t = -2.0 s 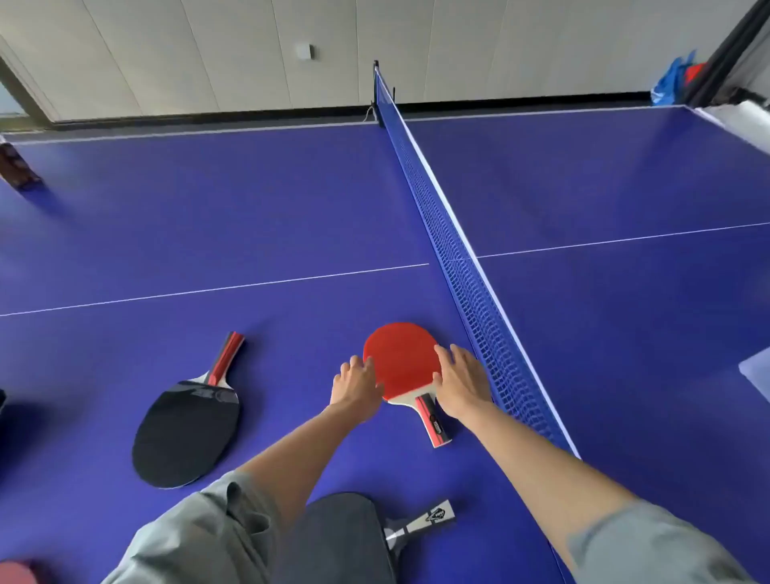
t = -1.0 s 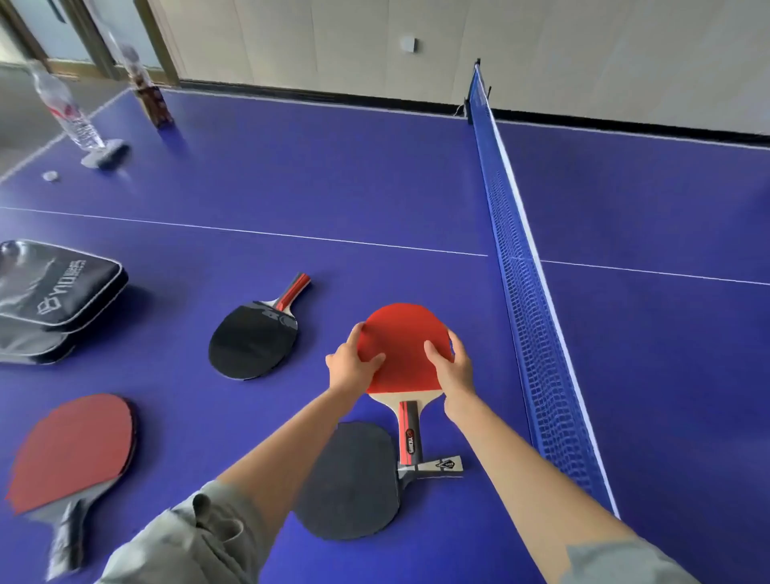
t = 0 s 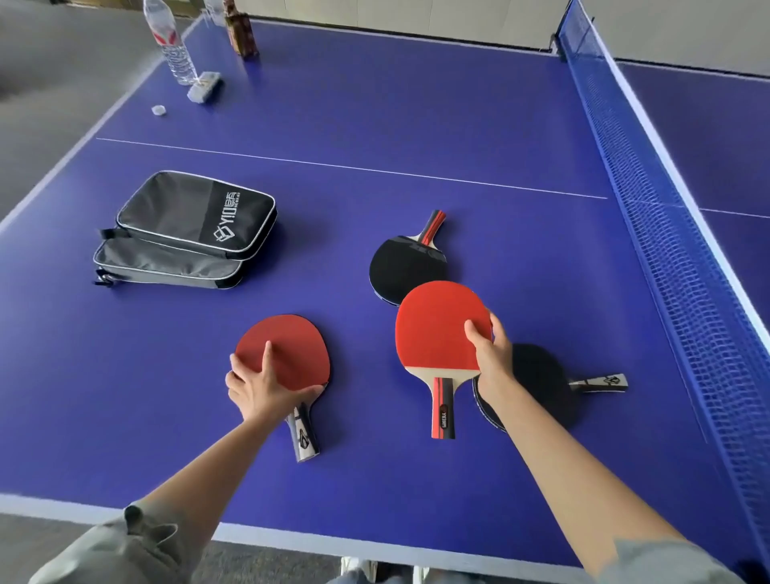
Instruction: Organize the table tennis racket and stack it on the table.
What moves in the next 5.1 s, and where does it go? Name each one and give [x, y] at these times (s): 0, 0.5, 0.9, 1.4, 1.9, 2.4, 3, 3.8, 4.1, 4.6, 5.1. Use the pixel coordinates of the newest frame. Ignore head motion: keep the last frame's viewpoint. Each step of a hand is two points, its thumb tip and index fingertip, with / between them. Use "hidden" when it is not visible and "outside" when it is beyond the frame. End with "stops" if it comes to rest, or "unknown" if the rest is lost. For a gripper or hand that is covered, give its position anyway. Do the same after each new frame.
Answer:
bright red racket with red-striped handle: [443, 342] [450, 347] [406, 354] [391, 357] [369, 356] [378, 359] stops
dull red racket with grey handle: [286, 368] [310, 366] [315, 368] [346, 365] [356, 387] [367, 386] [357, 384] [372, 379] stops
black racket with red-striped handle: [410, 264] [410, 264] [410, 264] [410, 264] [410, 264] [410, 264] [410, 264] [411, 261] [414, 262] [478, 297] [556, 370]
left hand: [322, 386]/[268, 342] [345, 382]/[287, 340] [309, 365]/[250, 350] [350, 362]/[324, 327] [339, 346]/[331, 332] [342, 357]/[331, 344] [335, 356]/[330, 333] [428, 289]/[381, 253] [436, 297]/[394, 246] [457, 340]/[466, 262] [549, 422]/[491, 331]
right hand: [469, 320]/[481, 310] [476, 326]/[488, 317] [429, 328]/[439, 317] [418, 333]/[429, 322] [391, 331]/[406, 320] [397, 329]/[411, 317] [400, 344]/[414, 331] [449, 255]/[429, 234] [438, 241]/[420, 230] [512, 300]/[506, 286] [603, 388]/[598, 367]

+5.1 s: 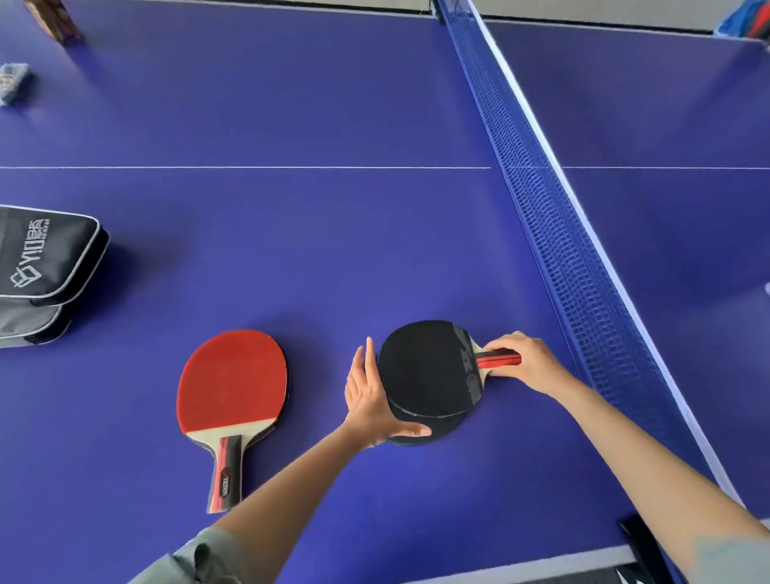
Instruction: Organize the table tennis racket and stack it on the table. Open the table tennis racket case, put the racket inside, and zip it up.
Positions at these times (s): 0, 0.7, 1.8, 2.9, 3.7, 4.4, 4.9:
black racket with red-striped handle: [440, 366] [427, 386] [380, 392] [370, 378] stops
black racket with grey handle: [434, 425] [426, 433] [372, 428] [367, 403] [352, 387] stops
black racket case with clear window and logo: [30, 255] [30, 255] [30, 255] [30, 255] [30, 255] [34, 255] [47, 262]
left hand: [432, 427]/[367, 338] [408, 446]/[377, 351] [344, 393]/[318, 365] [326, 369]/[318, 343] [133, 348]/[119, 316] outside outside
right hand: [490, 375]/[485, 352] [475, 386]/[475, 371] [394, 426]/[423, 388] [405, 363]/[415, 350] [178, 321]/[186, 284] [28, 251]/[55, 221] [46, 261]/[77, 235]

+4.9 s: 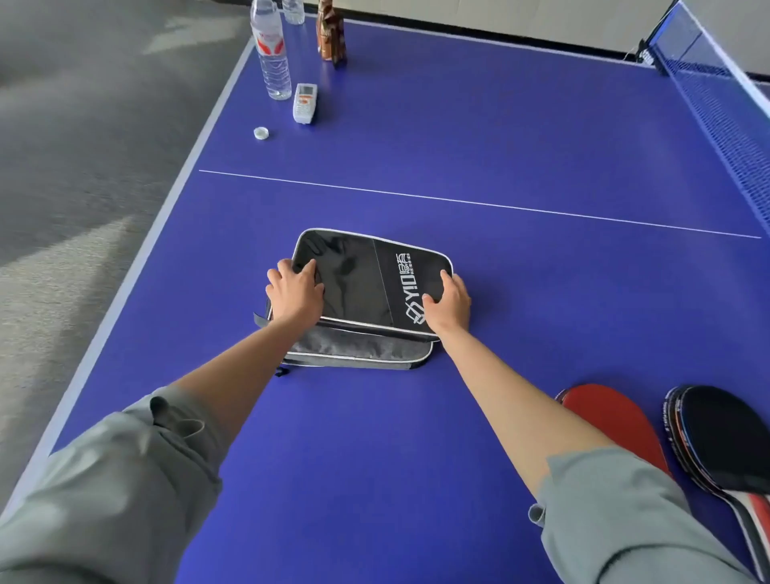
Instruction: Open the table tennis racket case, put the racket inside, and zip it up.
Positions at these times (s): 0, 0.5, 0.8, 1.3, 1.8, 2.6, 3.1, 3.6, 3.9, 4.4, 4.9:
black racket case with clear window and logo: [372, 283] [407, 428] [420, 488] [425, 494] [429, 495] [426, 495] [426, 489] [419, 504] [423, 505] [415, 536] [411, 519]
left hand: [318, 282]/[310, 266] [328, 437]/[315, 407] [336, 512]/[320, 471] [304, 551]/[320, 527] [312, 522]/[311, 526] [306, 485]/[297, 471] [331, 495]/[328, 506] [320, 489]/[316, 502] [336, 446]/[332, 449] [333, 450]/[335, 456] [359, 439]/[345, 414]
right hand: [429, 294]/[446, 271] [485, 438]/[497, 405] [502, 499]/[511, 461] [425, 519]/[413, 479] [353, 546]/[362, 490] [309, 485]/[317, 474] [316, 454]/[324, 461] [335, 418]/[336, 422] [331, 420]/[338, 429] [363, 420]/[367, 424] [414, 427]/[415, 433]

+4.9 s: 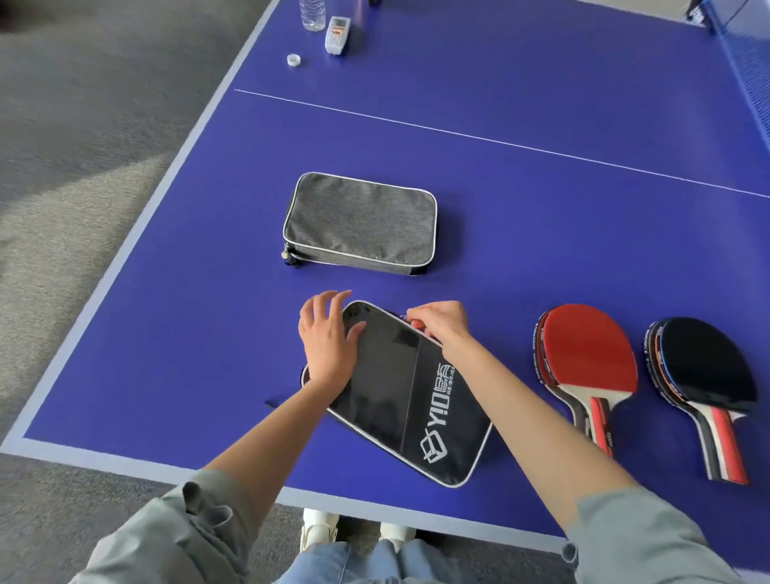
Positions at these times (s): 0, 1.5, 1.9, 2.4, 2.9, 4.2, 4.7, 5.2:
black racket case with clear window and logo: [398, 393] [386, 377] [387, 377] [384, 368] [384, 370] [379, 366] [368, 363] [384, 362]
left hand: [359, 318]/[349, 297] [429, 335]/[423, 335] [454, 354]/[446, 351] [451, 347]/[445, 342] [461, 363]/[457, 339] [424, 370]/[411, 334] [424, 370]/[400, 350] [355, 354]/[367, 355]
right hand: [409, 315]/[409, 318] [479, 362]/[482, 357] [488, 375]/[490, 371] [483, 416]/[479, 413] [465, 445]/[464, 446] [452, 390]/[439, 378] [430, 370]/[427, 342] [424, 365]/[433, 334]

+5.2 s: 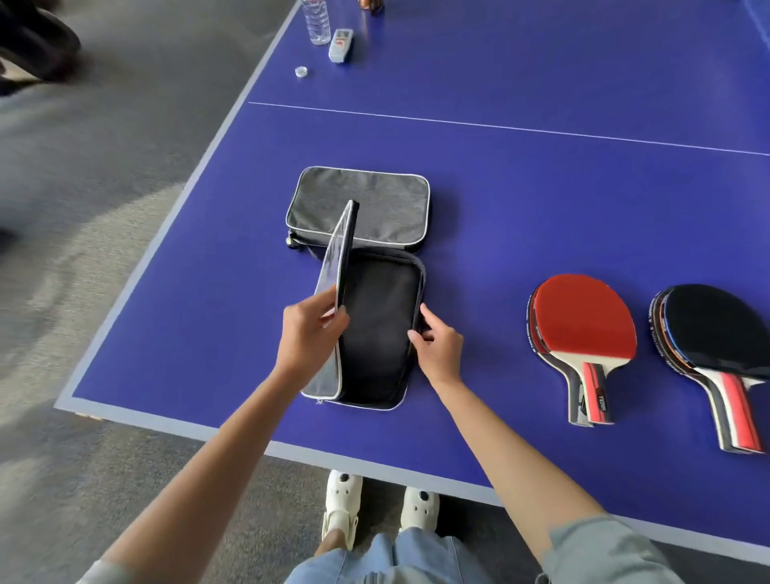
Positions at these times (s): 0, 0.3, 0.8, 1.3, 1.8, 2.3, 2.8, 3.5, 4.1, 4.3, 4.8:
bright red racket with red-striped handle: [586, 331] [586, 331] [586, 331] [586, 331] [586, 331] [586, 331] [578, 332] [575, 330] [459, 312] [448, 319] [444, 317]
dull red racket with grey handle: [558, 342] [558, 342] [558, 342] [558, 342] [558, 342] [558, 342] [559, 359] [563, 355] [445, 340] [434, 346] [430, 345]
black racket case with clear window and logo: [368, 325] [385, 329] [402, 329] [407, 331] stops
left hand: [337, 314]/[347, 314] [299, 296]/[296, 256] [307, 323]/[327, 292] [364, 329]/[364, 296] [361, 336]/[367, 313] [383, 334]/[390, 305] [549, 323]/[540, 293] [549, 311]/[539, 299] [432, 292]/[413, 272] [421, 299]/[405, 280] [409, 294]/[399, 274]
right hand: [413, 334]/[423, 305] [449, 338]/[455, 309] [480, 340]/[485, 310] [465, 344]/[483, 311] [442, 351]/[461, 321] [447, 352]/[466, 323] [600, 319]/[628, 306] [607, 326]/[622, 310] [490, 312]/[510, 293] [478, 320]/[498, 301] [458, 302]/[476, 271]

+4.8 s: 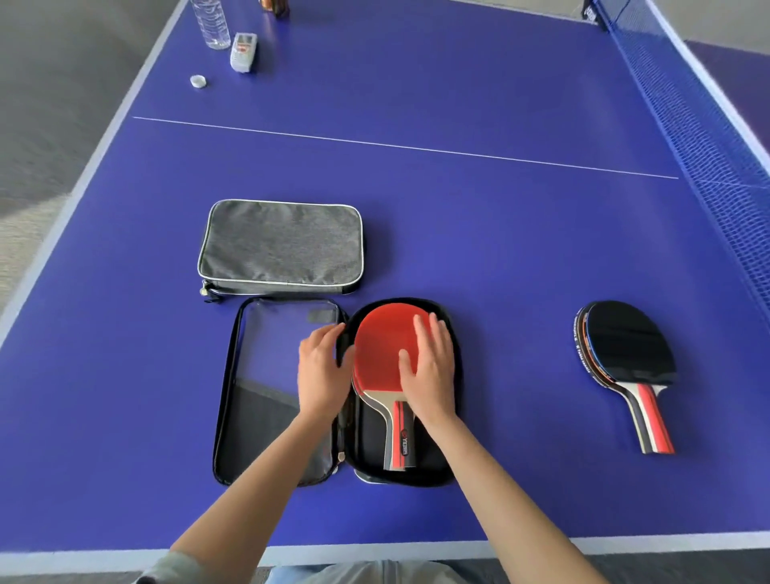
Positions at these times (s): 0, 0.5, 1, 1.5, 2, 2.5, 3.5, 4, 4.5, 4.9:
bright red racket with red-striped handle: [392, 366] [408, 359] stops
black racket case with clear window and logo: [361, 391] [360, 393] [402, 398] [407, 394] [406, 392] [408, 392] [411, 390] [411, 391] [414, 390] [406, 388]
left hand: [353, 347]/[339, 323] [258, 341]/[227, 329] [320, 288]/[365, 290] [435, 365]/[432, 332] [327, 424]/[337, 398] [344, 471]/[349, 462] [386, 500]/[387, 499] [390, 507]/[392, 509] [377, 479]/[374, 495] [365, 466]/[362, 480]
right hand: [405, 349]/[420, 314] [364, 361]/[379, 325] [415, 308]/[381, 315] [455, 361]/[462, 344] [383, 387]/[373, 349] [383, 386]/[374, 346] [395, 436]/[389, 432] [392, 499]/[384, 507] [387, 495]/[380, 498] [412, 491]/[409, 501]

